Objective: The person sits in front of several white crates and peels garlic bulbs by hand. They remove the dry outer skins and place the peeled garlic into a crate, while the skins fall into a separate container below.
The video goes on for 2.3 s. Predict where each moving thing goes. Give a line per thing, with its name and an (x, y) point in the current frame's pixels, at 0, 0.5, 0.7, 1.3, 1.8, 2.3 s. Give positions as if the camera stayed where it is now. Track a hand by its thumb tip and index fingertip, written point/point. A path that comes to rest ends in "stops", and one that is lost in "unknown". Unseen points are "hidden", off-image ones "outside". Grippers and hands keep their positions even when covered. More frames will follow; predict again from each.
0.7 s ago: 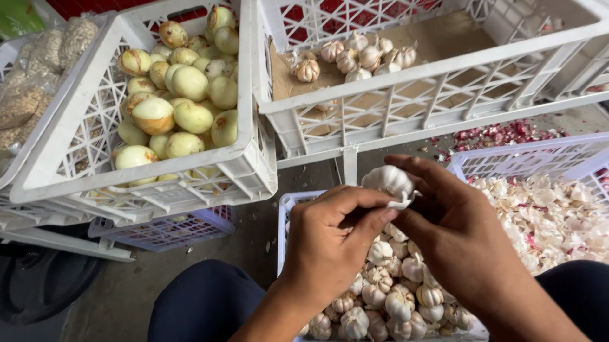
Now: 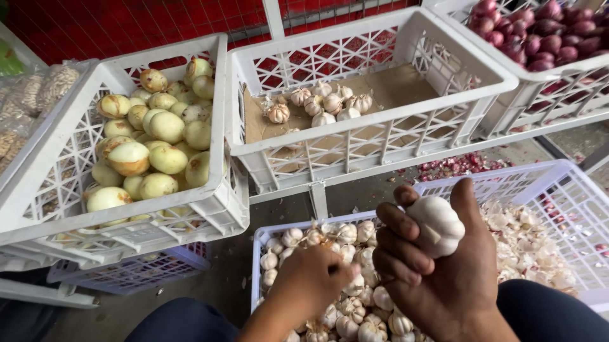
white garlic bulb: (435, 226) (407, 237) (390, 239) (348, 230) (384, 109) (368, 117)
left hand: (358, 264)/(348, 277) (382, 269)/(354, 235) (391, 275)/(359, 232) (338, 241)/(338, 215) (350, 250)/(344, 234) (344, 254)/(338, 239)
right hand: (464, 178)/(410, 202) (444, 178)/(378, 203) (424, 190)/(361, 206) (350, 211)/(344, 220) (364, 106)/(393, 100) (369, 117)/(369, 106)

